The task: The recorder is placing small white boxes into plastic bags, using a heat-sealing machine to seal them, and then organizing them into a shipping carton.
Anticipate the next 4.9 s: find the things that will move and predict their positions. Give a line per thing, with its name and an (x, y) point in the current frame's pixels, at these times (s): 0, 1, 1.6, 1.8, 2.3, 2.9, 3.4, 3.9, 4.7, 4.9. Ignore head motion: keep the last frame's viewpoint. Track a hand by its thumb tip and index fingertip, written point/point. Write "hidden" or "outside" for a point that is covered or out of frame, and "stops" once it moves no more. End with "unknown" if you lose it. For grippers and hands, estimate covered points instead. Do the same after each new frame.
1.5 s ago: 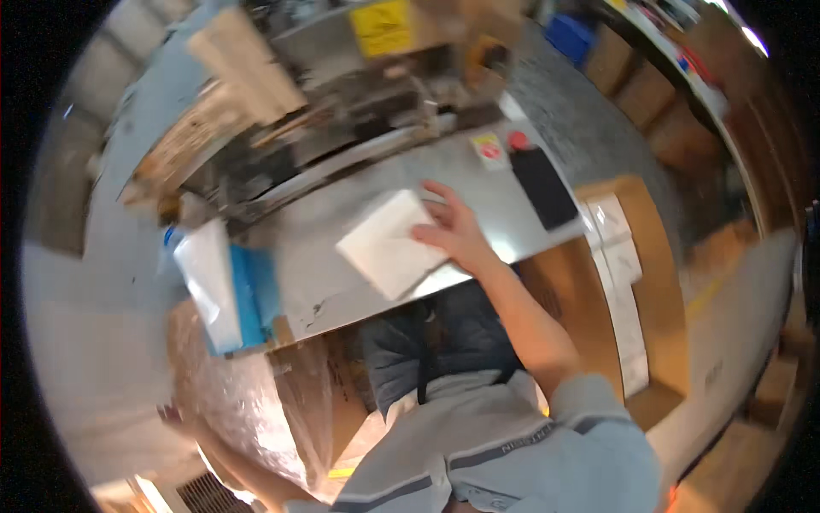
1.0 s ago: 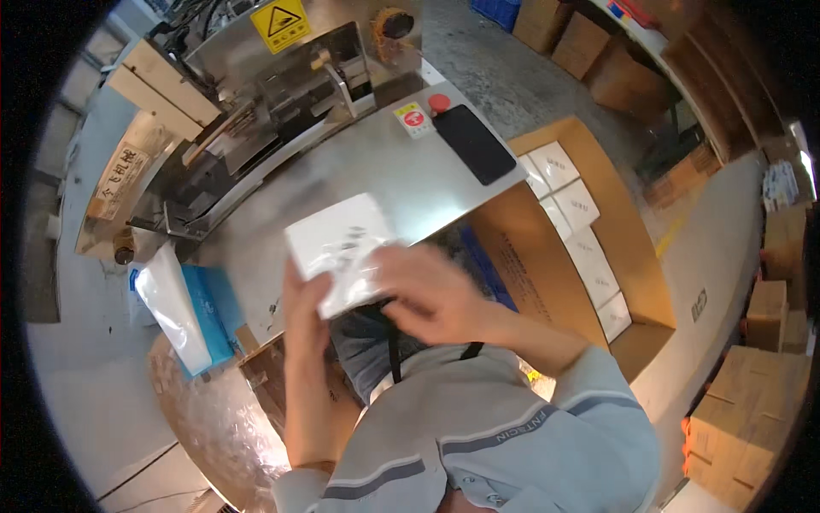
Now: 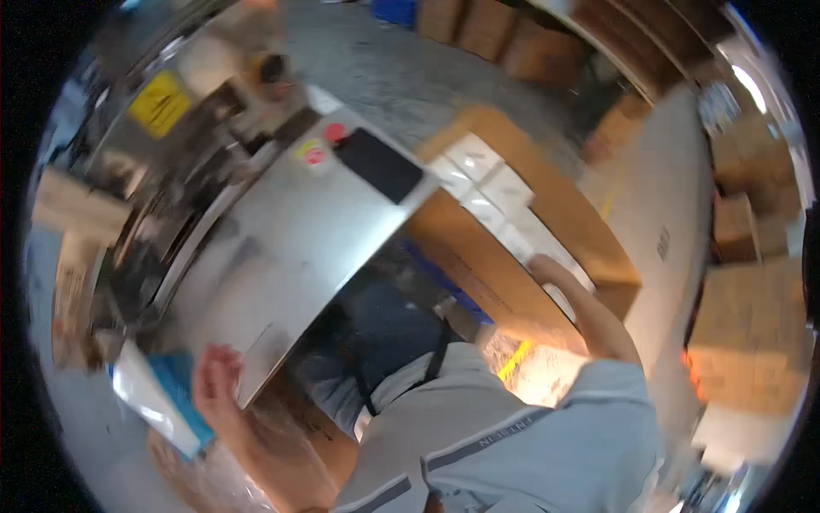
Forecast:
clear plastic bag: hidden (147, 406) (291, 364) (301, 380) (320, 369) (318, 361) (331, 354) (330, 364) (320, 371) (322, 387)
left hand: (218, 362)/(214, 345) (129, 410)/(128, 407) (279, 377)/(275, 364) (292, 372)/(291, 370) (315, 367)/(301, 343) (310, 366)/(305, 357) (323, 362)/(324, 347) (338, 401)/(331, 387) (317, 412)/(307, 405) (309, 427)/(298, 419)
right hand: (524, 277)/(537, 275) (416, 207)/(411, 199) (300, 346)/(283, 327) (301, 337)/(305, 333) (319, 354)/(315, 346) (336, 355)/(334, 346) (337, 346)/(337, 336) (353, 338)/(350, 335) (352, 334)/(354, 332) (352, 342)/(357, 340)

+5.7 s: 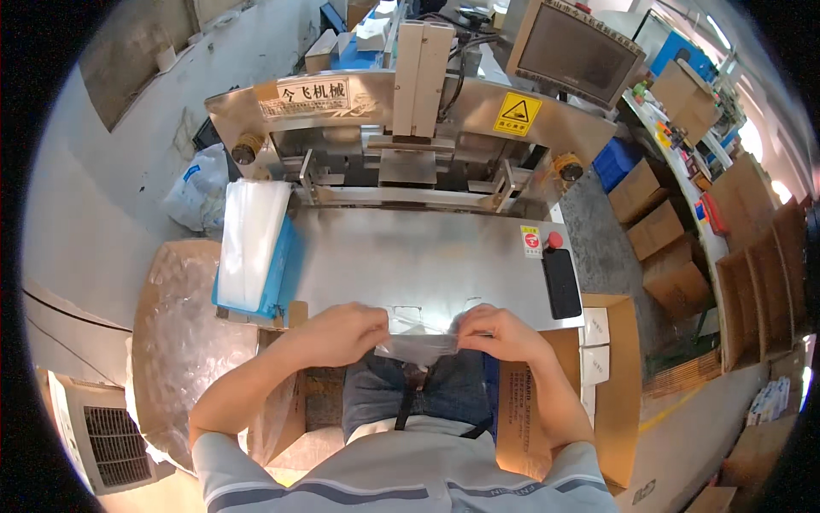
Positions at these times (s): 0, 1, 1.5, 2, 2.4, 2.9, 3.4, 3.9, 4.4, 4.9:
clear plastic bag: (418, 344) (406, 200) (407, 211) (411, 200) (405, 200) (413, 208) (418, 212) (409, 222) (416, 223) (408, 218)
left hand: (391, 337)/(384, 333) (395, 170)/(392, 166) (420, 258)/(416, 234) (440, 249)/(434, 224) (447, 245)/(455, 226) (429, 254)/(424, 233) (414, 218)/(408, 225) (427, 298)/(408, 269) (430, 295)/(412, 268) (411, 288)/(380, 257)
right hand: (467, 345)/(466, 343) (428, 181)/(428, 169) (426, 198)/(422, 178) (438, 193)/(425, 178) (434, 188)/(422, 179) (438, 186)/(422, 179) (440, 192)/(426, 184) (434, 192)/(425, 178) (436, 186)/(429, 174) (428, 179)/(425, 164)

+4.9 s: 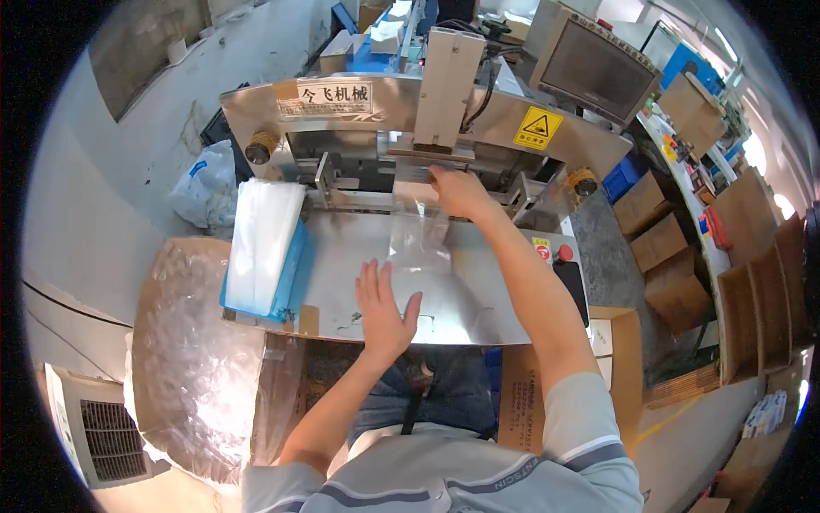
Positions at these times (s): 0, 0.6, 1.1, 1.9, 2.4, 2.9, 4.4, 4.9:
white tissue pack: hidden (421, 228) (424, 228) (445, 302) (446, 300) (430, 312) (597, 424) (600, 409)
left hand: (422, 297)/(393, 266) (409, 292)/(381, 266) (401, 219)/(384, 212) (403, 187)/(402, 190) (166, 313)/(162, 309) (382, 292)/(401, 288) (469, 326)/(470, 305) (228, 212)/(205, 202)
right hand: (440, 187)/(437, 172) (473, 250)/(473, 254) (458, 229)/(463, 218) (459, 324)/(469, 274) (457, 327)/(470, 275) (454, 340)/(443, 319) (598, 436)/(594, 441) (590, 408)/(587, 413)

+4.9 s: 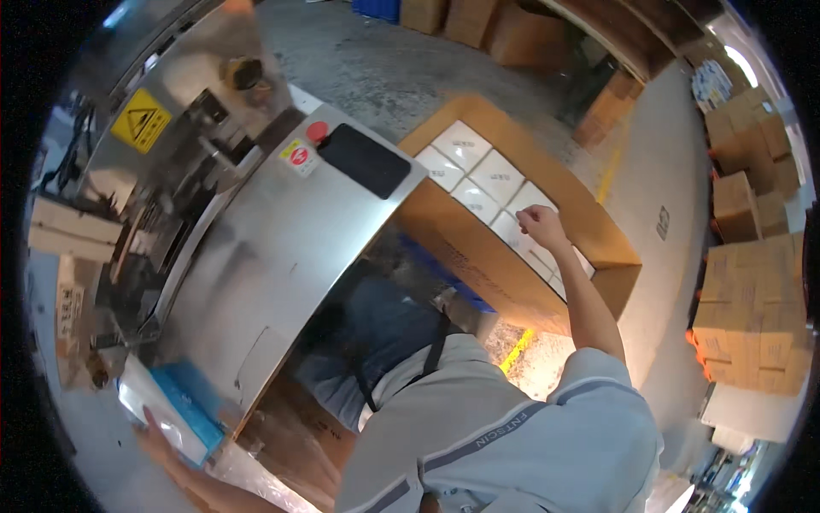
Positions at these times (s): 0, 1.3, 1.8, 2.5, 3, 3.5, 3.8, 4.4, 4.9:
clear plastic bag: hidden (282, 368) (306, 367) (210, 263) (204, 268) (217, 267) (213, 265) (211, 262) hidden
left hand: (148, 410)/(138, 422) (280, 368)/(283, 378) (298, 371)/(298, 369) (188, 274)/(194, 279) (177, 240)/(163, 233) (272, 301)/(240, 298) (271, 302)/(240, 300) (244, 314)/(203, 329) unknown
right hand: (520, 217)/(524, 221) (259, 342)/(264, 332) (310, 348)/(306, 341) (219, 231)/(227, 227) (192, 238)/(181, 224) (198, 241)/(186, 225) (192, 237)/(181, 223) (173, 230)/(166, 214) (227, 233)/(222, 208)

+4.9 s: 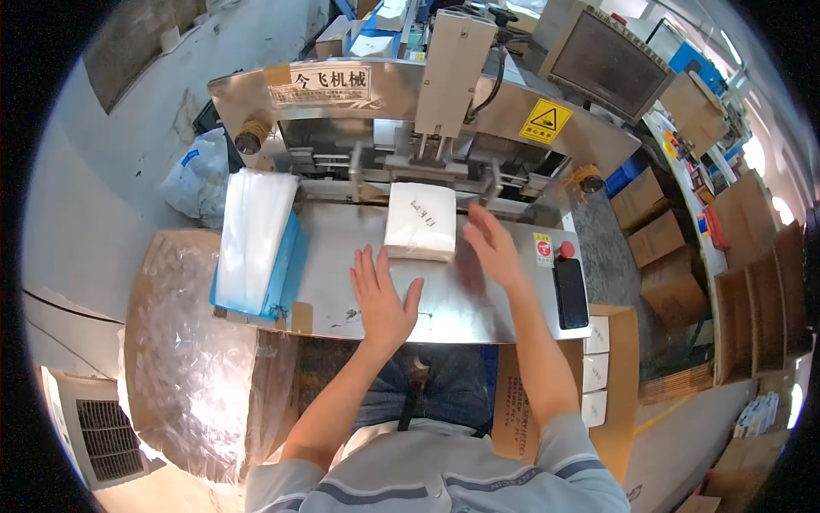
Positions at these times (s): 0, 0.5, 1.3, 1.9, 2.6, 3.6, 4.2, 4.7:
white tissue pack: (420, 221) (420, 221) (475, 303) (603, 453) hidden hidden hidden hidden
clear plastic bag: hidden hidden hidden hidden hidden (248, 229) (433, 348) (431, 331)
right hand: (471, 228)/(476, 208) (474, 242)/(478, 224) (477, 312)/(500, 264) (598, 448)/(613, 435) (584, 397)/(589, 389) (581, 330)/(585, 313) (465, 330)/(465, 329) (451, 348)/(457, 343)

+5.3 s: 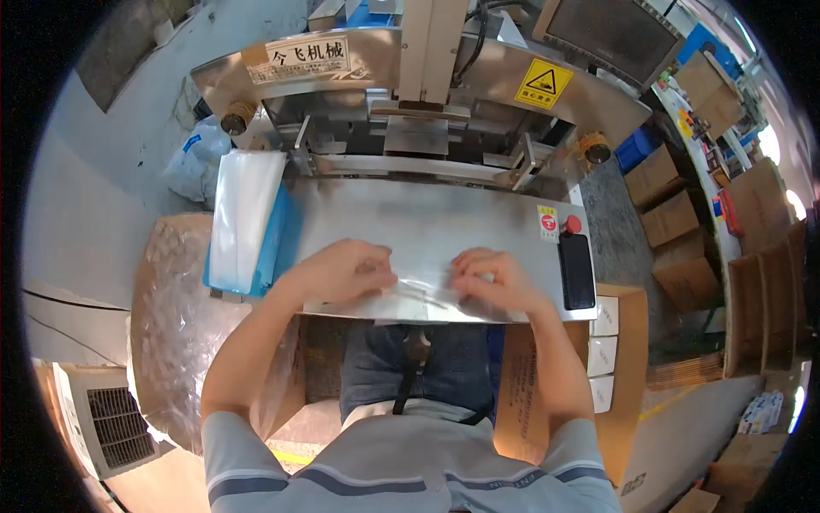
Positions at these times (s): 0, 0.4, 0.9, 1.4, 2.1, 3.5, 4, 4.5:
white tissue pack: hidden hidden hidden hidden (411, 160) (423, 224) (523, 311) (640, 389)
clear plastic bag: (420, 292) (416, 203) (415, 193) (409, 197) (416, 196) hidden hidden hidden
left hand: (395, 279)/(386, 279) (402, 155)/(399, 156) (413, 209)/(401, 181) (435, 283)/(414, 249) (418, 273)/(384, 239) (387, 216)/(386, 219) (459, 214)/(454, 190) (446, 178)/(420, 173)
right hand: (464, 289)/(463, 287) (456, 164)/(456, 168) (422, 177)/(430, 145) (424, 178)/(432, 146) (422, 151)/(436, 127) (442, 220)/(454, 192) (535, 329)/(561, 280) (635, 408)/(672, 384)

